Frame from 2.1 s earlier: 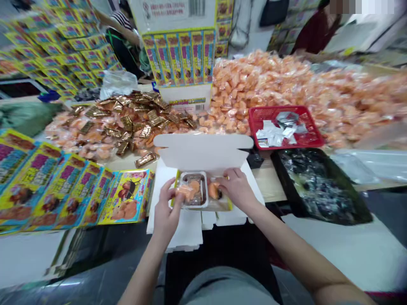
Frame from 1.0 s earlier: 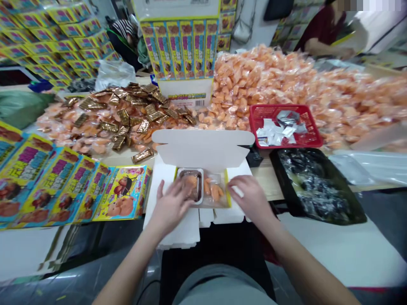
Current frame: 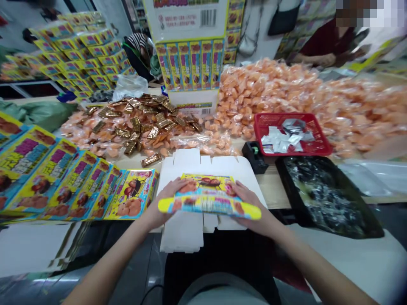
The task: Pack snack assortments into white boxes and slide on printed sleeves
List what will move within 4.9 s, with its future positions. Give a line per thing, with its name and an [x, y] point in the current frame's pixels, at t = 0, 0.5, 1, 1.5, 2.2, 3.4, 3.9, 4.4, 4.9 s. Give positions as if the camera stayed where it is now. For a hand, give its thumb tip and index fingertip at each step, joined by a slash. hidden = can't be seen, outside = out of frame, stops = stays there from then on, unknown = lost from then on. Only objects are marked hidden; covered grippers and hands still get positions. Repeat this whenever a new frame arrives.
printed snack box with white inside: [207, 195] [203, 179] [203, 182] [204, 180] [218, 183] [216, 182] [212, 186] [216, 184] [216, 184]
left hand: [182, 203]/[186, 184] [187, 182]/[181, 171] [171, 175]/[173, 171] [181, 179]/[180, 162] [211, 191]/[224, 174] [221, 195]/[230, 188] [234, 183]/[228, 178] [208, 196]/[214, 174] [204, 196]/[206, 187]
right hand: [232, 213]/[230, 189] [232, 150]/[226, 155] [229, 181]/[227, 169] [226, 179]/[225, 168] unknown

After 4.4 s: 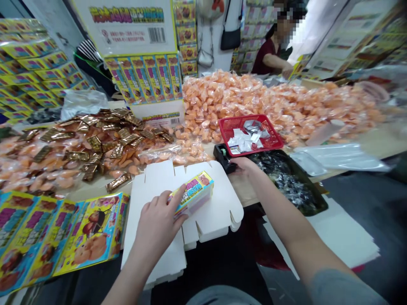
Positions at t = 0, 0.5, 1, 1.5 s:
printed snack box with white inside: [188, 197] [186, 198] [180, 202] [184, 198]
left hand: [181, 212]/[184, 187] [175, 214]/[176, 204] [164, 231]/[170, 222] [176, 213]/[172, 208]

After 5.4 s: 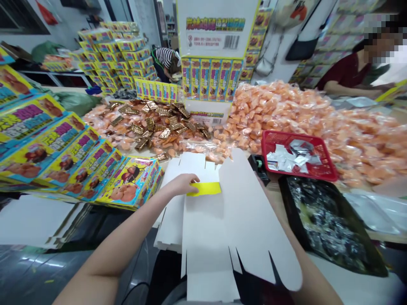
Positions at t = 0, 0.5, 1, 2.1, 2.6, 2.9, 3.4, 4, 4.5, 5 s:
printed snack box with white inside: [223, 225] [236, 207] [237, 202] [231, 201] [228, 190] [227, 187] [222, 187] [203, 188] [203, 187] [204, 185]
left hand: [197, 190]/[199, 183] [201, 186]/[198, 182] [208, 182]/[204, 176] [202, 255]/[215, 221] [207, 208]/[204, 200] [210, 214]/[212, 209] [211, 215]/[207, 210] [197, 226]/[201, 223] unknown

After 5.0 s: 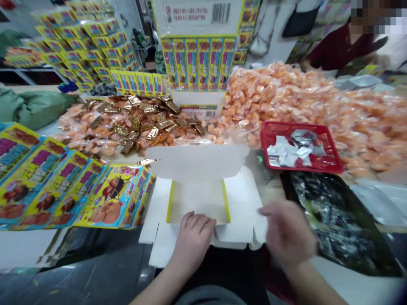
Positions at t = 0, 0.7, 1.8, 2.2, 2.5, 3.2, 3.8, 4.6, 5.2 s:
printed snack box with white inside: [198, 193] [197, 197] [201, 194] [203, 194] [208, 196] stops
wrapped wooden stick: hidden [201, 208] [208, 207] [209, 207] [219, 211] stops
foil tray: hidden hidden [376, 197] [386, 197] [275, 218] [294, 244] [276, 259] hidden hidden
foil tray: hidden hidden hidden hidden [388, 206] [388, 206] [388, 206] [380, 202] [391, 198]
wrapped black disc: hidden hidden hidden hidden hidden hidden [327, 211] [252, 221] [243, 218]
left hand: [212, 228]/[219, 221] [213, 232]/[211, 214] [215, 228]/[214, 214] [216, 230]/[215, 218] [251, 245]/[259, 220] [275, 257]/[278, 247] [276, 252]/[279, 244] [265, 218]/[263, 205] [249, 213]/[250, 207]

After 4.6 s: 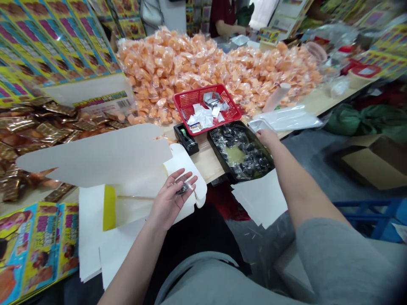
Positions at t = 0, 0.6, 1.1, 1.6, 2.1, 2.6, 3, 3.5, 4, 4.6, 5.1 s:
printed snack box with white inside: [135, 193] [135, 193] [135, 193] [135, 193] [136, 188] [137, 186] [136, 185] [136, 185] [136, 185] [136, 190] [135, 190]
foil tray: [261, 128] [263, 123] [127, 207] [115, 203] [125, 197] stops
wrapped black disc: [182, 188] [175, 190] [68, 221] [124, 195] [162, 189] stops
small silver sachet: hidden hidden hidden hidden hidden [210, 121] [195, 161] [193, 163] [186, 179] [162, 194] [162, 194]
small silver sachet: hidden hidden hidden hidden hidden hidden hidden [215, 112] [183, 172] [160, 193] [160, 193]
left hand: [183, 181]/[183, 171] [171, 185]/[174, 179] [53, 227]/[46, 223] [112, 201]/[112, 198] [138, 205]/[140, 201] [137, 205]/[142, 196] [193, 162]/[184, 148] [190, 150]/[197, 151] [172, 169]/[176, 160] [60, 197]/[67, 197] [38, 162]/[30, 162]
right hand: [255, 133]/[256, 136] [261, 127]/[263, 130] [148, 197]/[147, 201] [139, 187]/[133, 178] [160, 184]/[159, 185] [208, 116]/[210, 112] [195, 144]/[197, 146] [213, 114]/[214, 116] [178, 171]/[175, 168] [156, 185]/[148, 184] [159, 183]/[148, 183]

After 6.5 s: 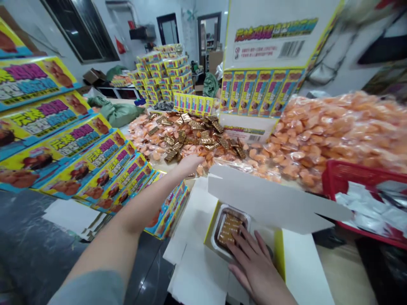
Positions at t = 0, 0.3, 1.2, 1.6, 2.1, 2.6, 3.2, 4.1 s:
gold sauce packet: [230, 229] [229, 228] [230, 236] [233, 234] [233, 230] [235, 228] [241, 243] [241, 243]
wrapped orange marshmallow: hidden [207, 160] [229, 229] [233, 231] [234, 227] [234, 225] [236, 236] [233, 229]
wrapped orange marshmallow: hidden hidden hidden hidden hidden [317, 155] [270, 246] [259, 238]
wrapped orange marshmallow: hidden hidden hidden hidden [295, 159] [337, 169] outside [267, 242]
right hand: [229, 262]/[225, 242] [232, 259]/[226, 242] [237, 221]/[235, 211] [310, 246]/[301, 231] [286, 164]/[297, 156] [335, 156]/[324, 159] outside/[322, 275] [268, 273]/[257, 256]

